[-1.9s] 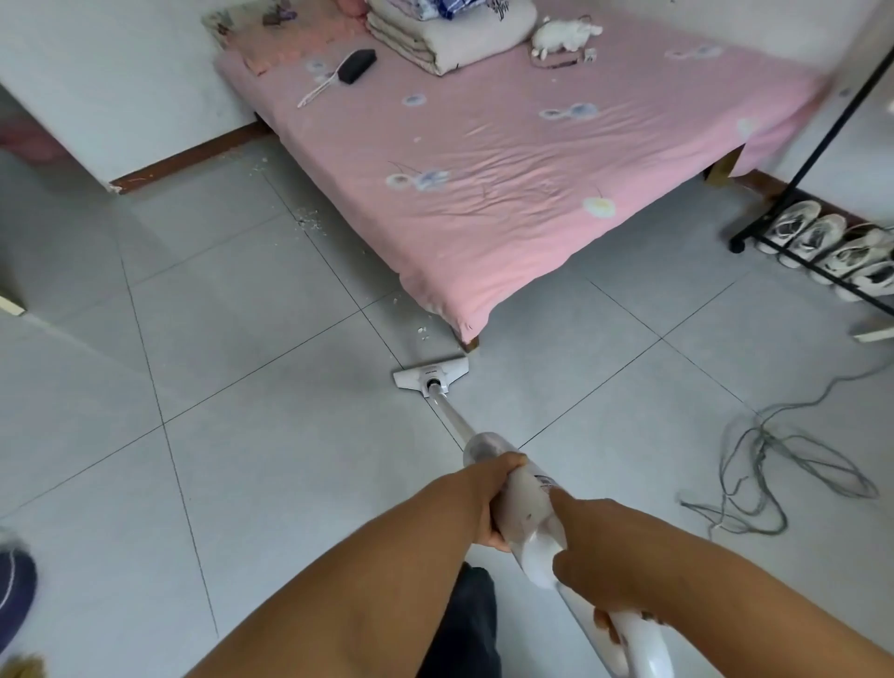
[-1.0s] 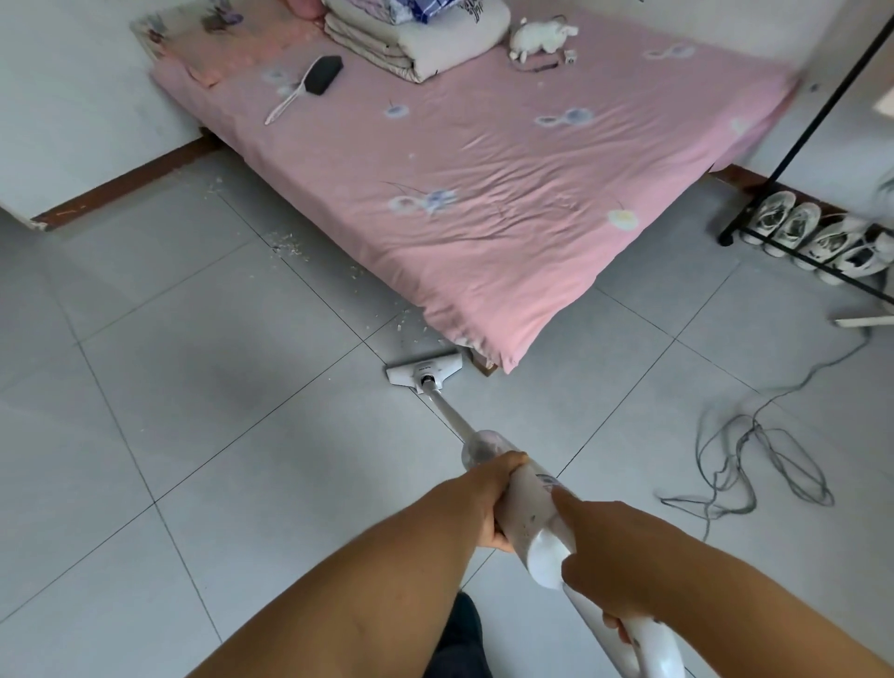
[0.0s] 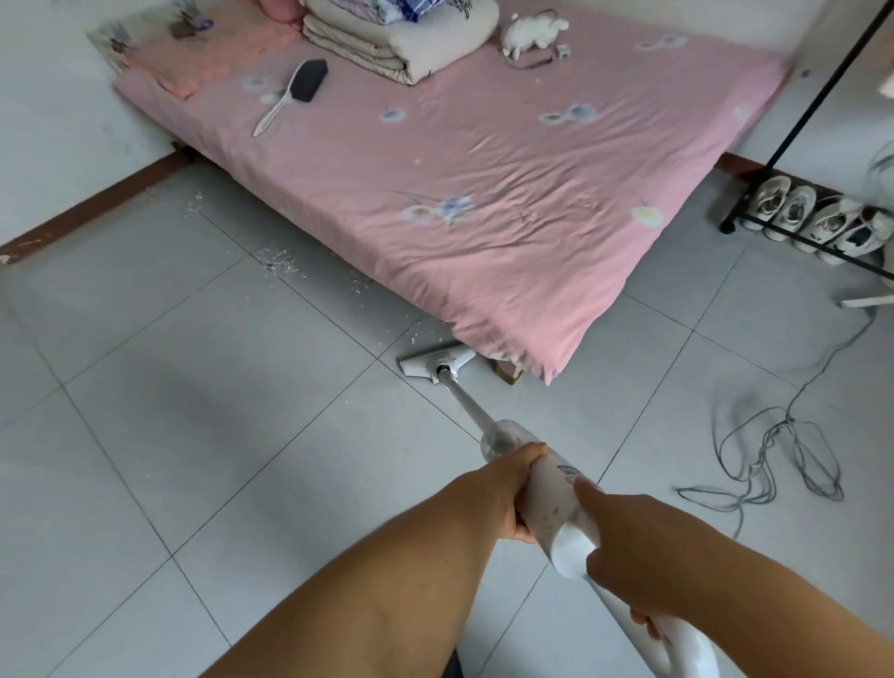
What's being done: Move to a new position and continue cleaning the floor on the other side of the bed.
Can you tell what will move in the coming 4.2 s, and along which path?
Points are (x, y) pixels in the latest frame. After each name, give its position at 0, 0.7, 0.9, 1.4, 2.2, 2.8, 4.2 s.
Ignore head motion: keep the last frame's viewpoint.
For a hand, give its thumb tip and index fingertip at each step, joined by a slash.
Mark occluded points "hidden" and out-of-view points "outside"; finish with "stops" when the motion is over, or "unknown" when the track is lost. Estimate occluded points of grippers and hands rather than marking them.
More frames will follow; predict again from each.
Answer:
white stick vacuum cleaner: (542, 482) (429, 407) (448, 445) (537, 606) (358, 448) (339, 399) (104, 492)
left hand: (556, 449)/(543, 488) (443, 380)/(441, 416) (465, 416)/(458, 450) (552, 544)/(548, 583) (378, 417)/(384, 453) (359, 374)/(362, 410) (129, 463)/(150, 497)
right hand: (590, 535)/(563, 458) (445, 432)/(446, 378) (469, 485)/(465, 421) outside/(558, 619) (367, 485)/(359, 421) (345, 423)/(342, 370) (115, 497)/(103, 462)

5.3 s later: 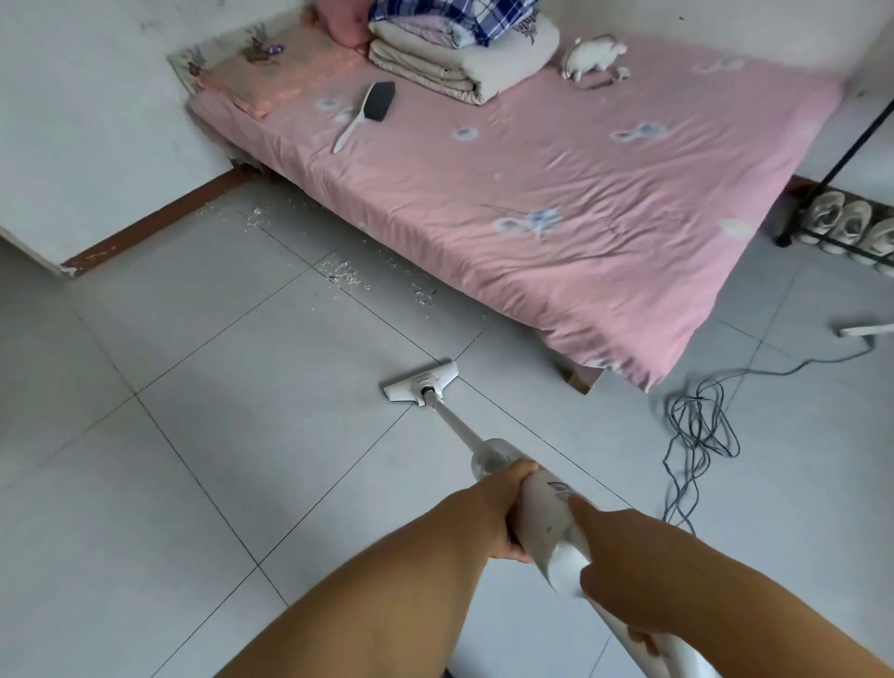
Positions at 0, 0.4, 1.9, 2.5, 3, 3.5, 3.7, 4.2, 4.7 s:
white stick vacuum cleaner: (539, 503) (566, 469) (468, 475) (479, 434) (455, 376) (470, 390) (463, 390) (460, 400) (425, 376)
left hand: (544, 465)/(539, 503) (573, 440)/(570, 475) (498, 447)/(487, 486) (502, 415)/(497, 448) (471, 359)/(468, 384) (485, 375)/(484, 390) (477, 374)/(476, 386) (475, 386)/(471, 395) (439, 361)/(438, 370)
right hand: (591, 551)/(563, 479) (613, 512)/(591, 445) (470, 515)/(483, 473) (479, 474)/(491, 444) (457, 412)/(466, 366) (478, 426)/(488, 394) (470, 420)/(477, 394) (468, 428)/(473, 401) (427, 402)/(432, 375)

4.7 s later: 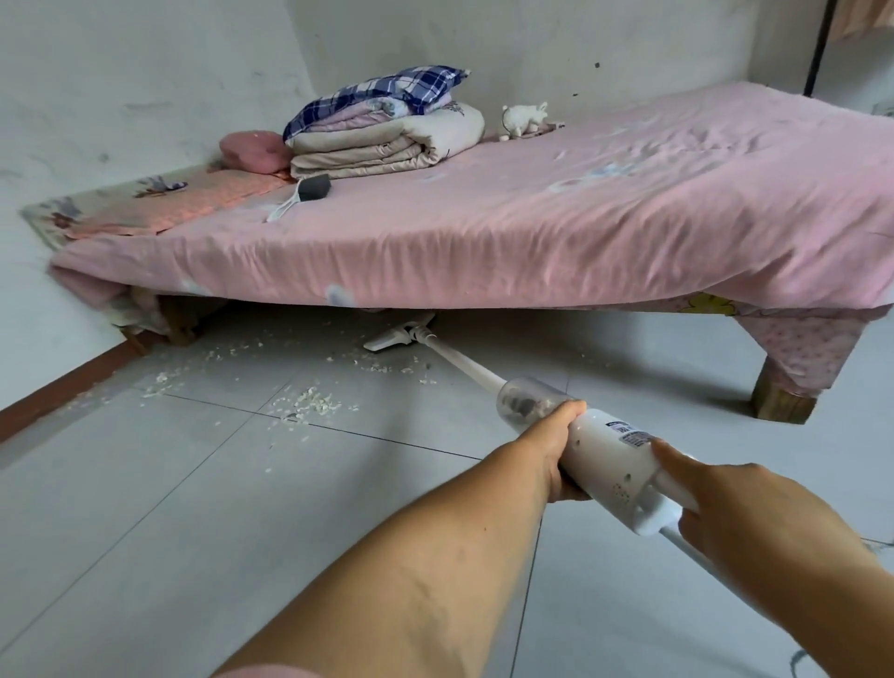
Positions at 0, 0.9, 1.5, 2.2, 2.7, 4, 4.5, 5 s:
white stick vacuum cleaner: (592, 443) (462, 416) (381, 382) (369, 392) (479, 392) (753, 424) (829, 443) outside
left hand: (600, 401)/(589, 437) (468, 377)/(475, 406) (374, 363)/(402, 377) (373, 373)/(388, 390) (481, 364)/(490, 400) (747, 386)/(751, 434) (852, 402)/(854, 462) outside
right hand: (671, 489)/(641, 408) (522, 443)/(491, 391) (417, 400)/(399, 350) (405, 409)/(389, 358) (533, 424)/(519, 360) (848, 519)/(853, 416) outside outside

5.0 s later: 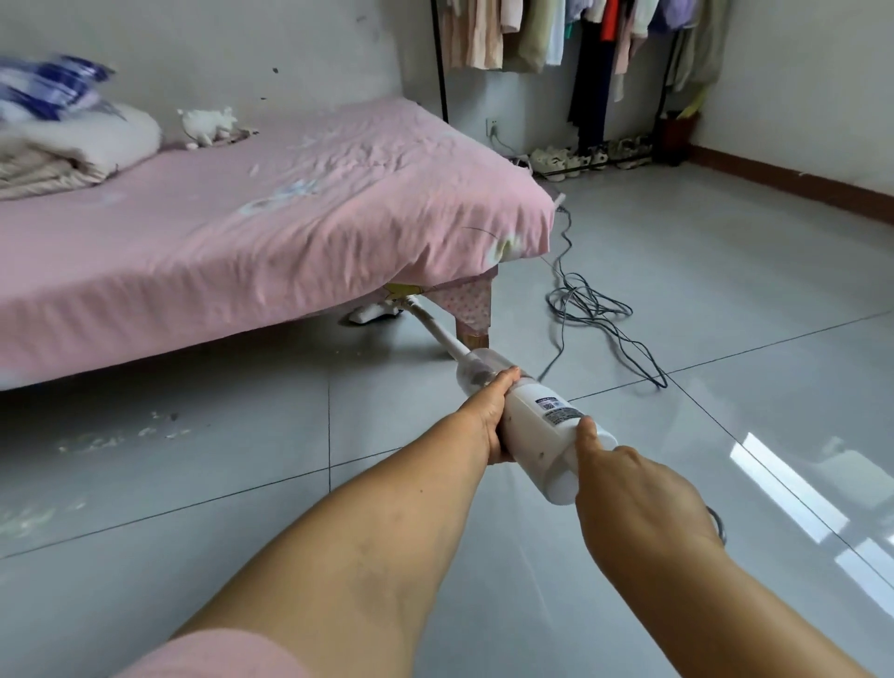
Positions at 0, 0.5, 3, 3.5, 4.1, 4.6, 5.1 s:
white stick vacuum cleaner: (525, 410) (615, 448) (730, 574) (607, 500) (500, 496) (498, 458) (603, 436)
left hand: (530, 363)/(534, 405) (609, 392)/(605, 433) (700, 494)/(697, 535) (607, 444)/(602, 486) (489, 445)/(488, 477) (488, 412)/(496, 447) (561, 378)/(594, 452)
right hand: (601, 471)/(584, 387) (731, 509)/(705, 427) (856, 641)/(817, 604) unknown

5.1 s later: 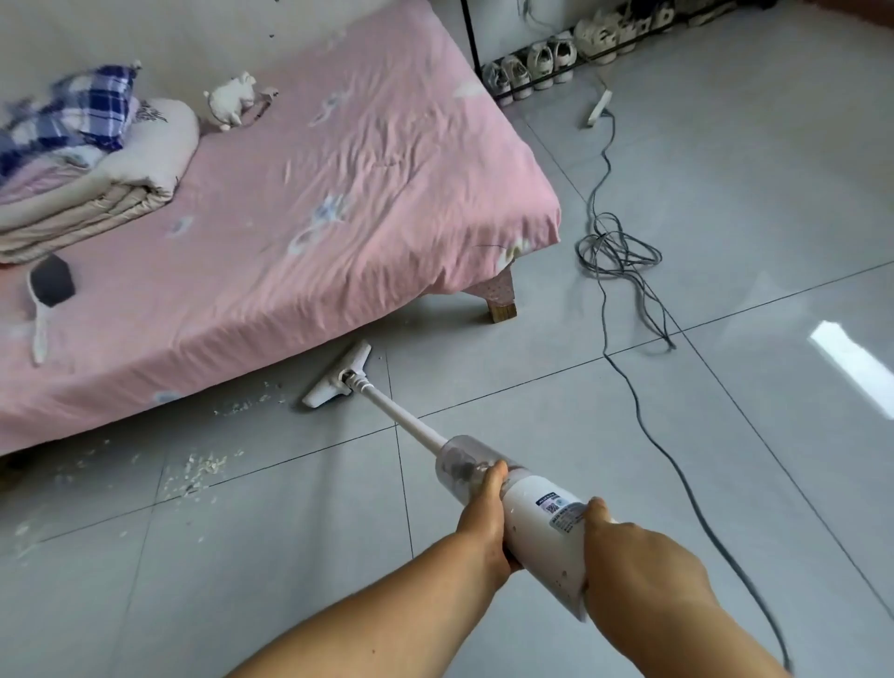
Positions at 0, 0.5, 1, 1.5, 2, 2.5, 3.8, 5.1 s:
white stick vacuum cleaner: (527, 509) (674, 474) (486, 330) (332, 328) (298, 347) (211, 355) (203, 367) (63, 426)
left hand: (513, 458)/(536, 498) (660, 406)/(677, 482) (474, 296)/(505, 345) (315, 312)/(362, 357) (285, 328)/(333, 358) (207, 335)/(252, 358) (208, 348)/(265, 377) (83, 411)/(117, 422)
right hand: (598, 563)/(596, 472) (827, 554)/(816, 460) (548, 330)/(534, 274) (372, 305)/(342, 256) (317, 337)/(305, 282) (221, 346)/(208, 299) (193, 347)/(194, 298) (59, 409)/(56, 365)

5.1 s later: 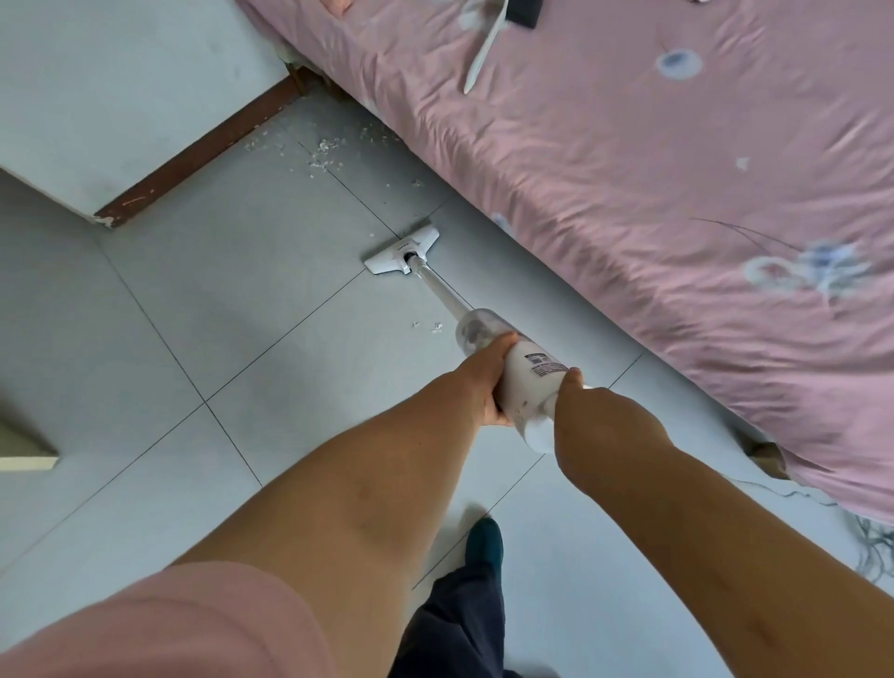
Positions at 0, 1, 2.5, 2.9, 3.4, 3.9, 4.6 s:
white stick vacuum cleaner: (522, 369) (576, 413) (622, 574) (545, 462) (631, 541) outside outside
left hand: (525, 337)/(532, 367) (572, 374)/(574, 407) (621, 523)/(630, 545) (545, 420)/(556, 450) (619, 481)/(627, 513) outside outside
right hand: (568, 433)/(581, 353) (635, 500)/(651, 410) outside/(709, 577) (608, 544)/(611, 444) (733, 662)/(730, 544) outside outside

